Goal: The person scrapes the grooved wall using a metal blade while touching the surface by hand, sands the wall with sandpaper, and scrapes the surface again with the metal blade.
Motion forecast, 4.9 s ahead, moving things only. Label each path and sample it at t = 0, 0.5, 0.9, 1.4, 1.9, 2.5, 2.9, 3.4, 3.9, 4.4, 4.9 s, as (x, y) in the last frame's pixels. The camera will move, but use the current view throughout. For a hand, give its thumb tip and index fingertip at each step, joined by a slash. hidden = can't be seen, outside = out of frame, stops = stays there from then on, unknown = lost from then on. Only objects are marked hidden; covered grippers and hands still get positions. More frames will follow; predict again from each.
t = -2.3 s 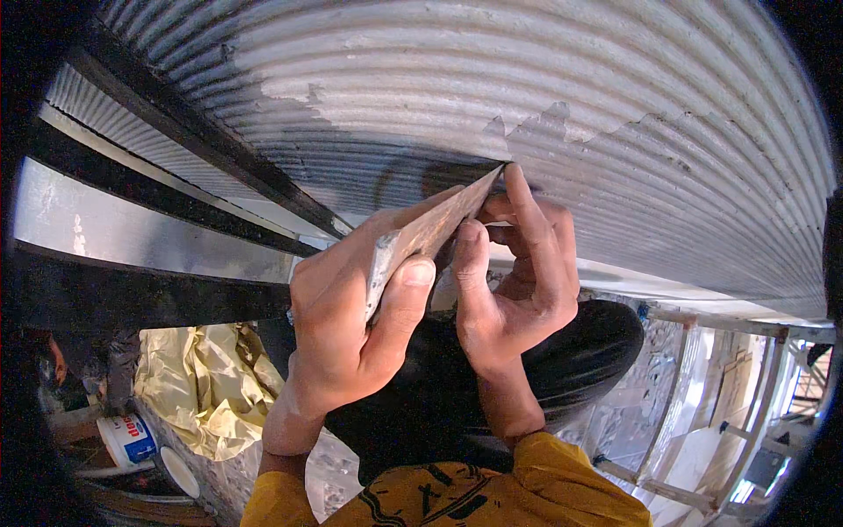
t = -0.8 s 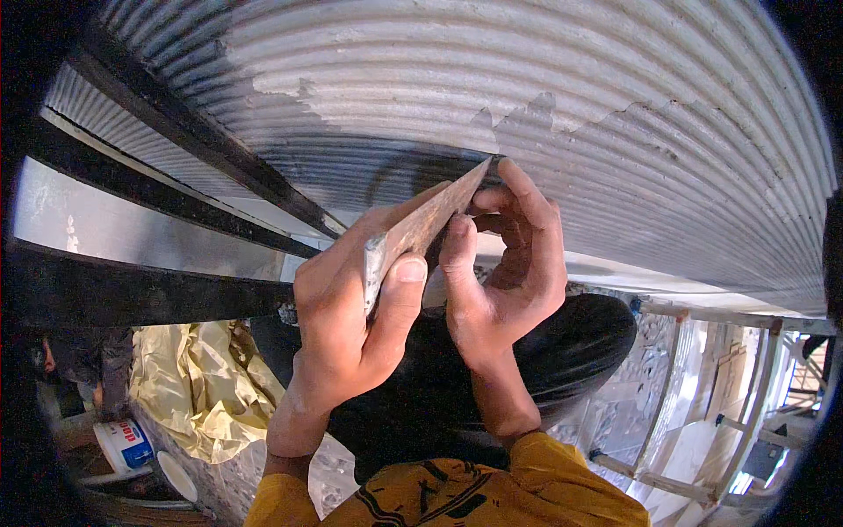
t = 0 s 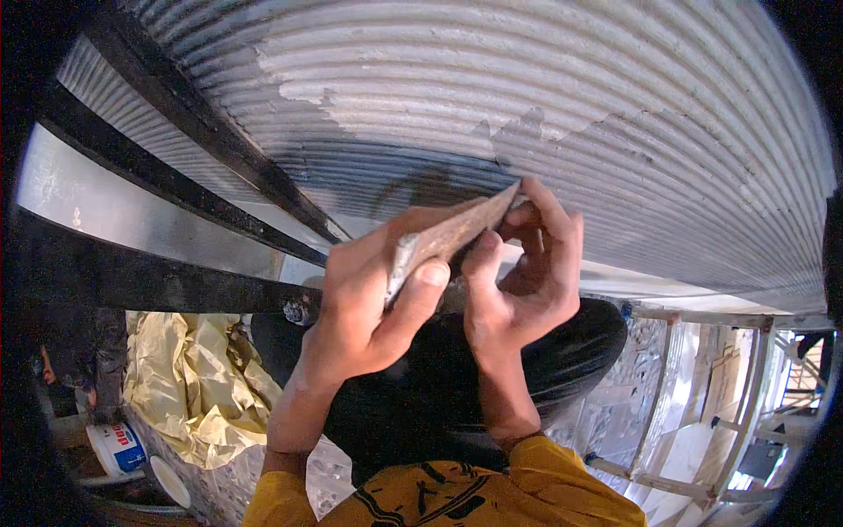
metal scraper blade: (450, 233) (393, 233) (361, 248) (416, 262) (392, 265) (412, 270) (441, 239) (425, 222) stops
small piece of sandpaper: (518, 203) (506, 186) (476, 175) (531, 198) (503, 170) (569, 230) (522, 228) (511, 204) stops
left hand: (433, 266)/(454, 221) (371, 251)/(379, 231) (326, 253)/(331, 235) (394, 272)/(400, 251) (377, 269)/(382, 250) (388, 274)/(397, 252) (405, 246)/(417, 213) (396, 235)/(405, 174) (393, 237)/(403, 179) (394, 235)/(402, 176) (391, 220)/(402, 165)
right hand: (480, 232)/(525, 182) (489, 178)/(509, 168) (481, 187)/(490, 188) (529, 189)/(543, 185) (502, 169)/(518, 175) (567, 224)/(583, 239) (479, 232)/(505, 187) (476, 193)/(501, 147) (481, 190)/(503, 151) stops

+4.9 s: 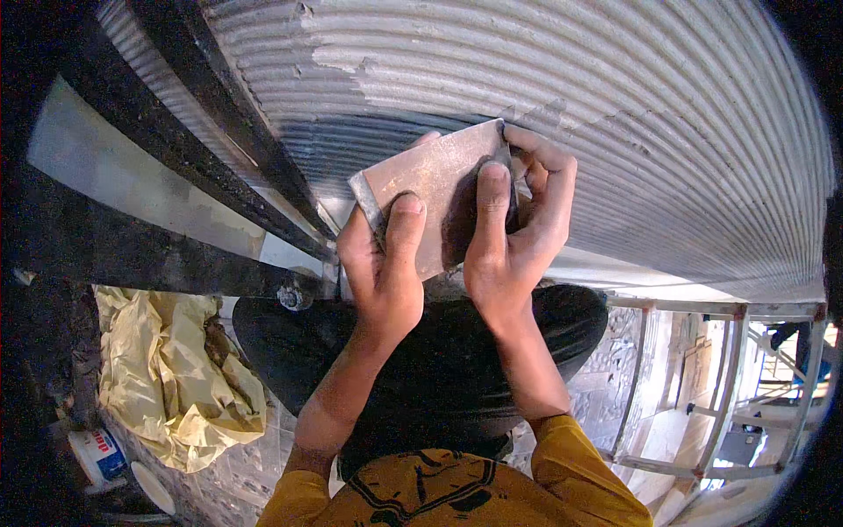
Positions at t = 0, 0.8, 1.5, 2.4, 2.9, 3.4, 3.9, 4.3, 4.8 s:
metal scraper blade: (435, 195) (463, 204) (492, 204) (447, 183) (493, 216) (445, 197) (451, 190) (501, 211) (456, 253)
left hand: (409, 195)/(416, 144) (423, 220)/(422, 190) (462, 230)/(452, 199) (426, 199)/(438, 139) (475, 253)/(488, 185) (419, 214)/(425, 152) (435, 198)/(445, 140) (485, 240)/(496, 176) (414, 248)/(397, 194)
right hand: (493, 166)/(510, 135) (530, 180)/(560, 143) (558, 192)/(586, 157) (497, 181)/(535, 129) (540, 220)/(564, 176) (495, 201)/(532, 139) (507, 196)/(523, 135) (545, 215)/(560, 166) (527, 227)/(519, 215)

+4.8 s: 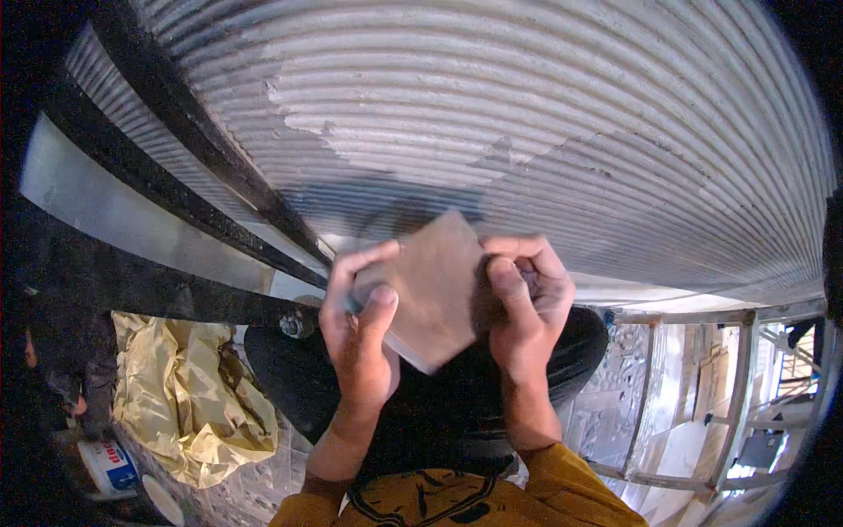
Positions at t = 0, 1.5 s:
metal scraper blade: (428, 287) (685, 164)
left hand: (385, 285)/(375, 234) (538, 220)/(558, 158)
right hand: (497, 259)/(490, 248) (659, 200)/(706, 179)

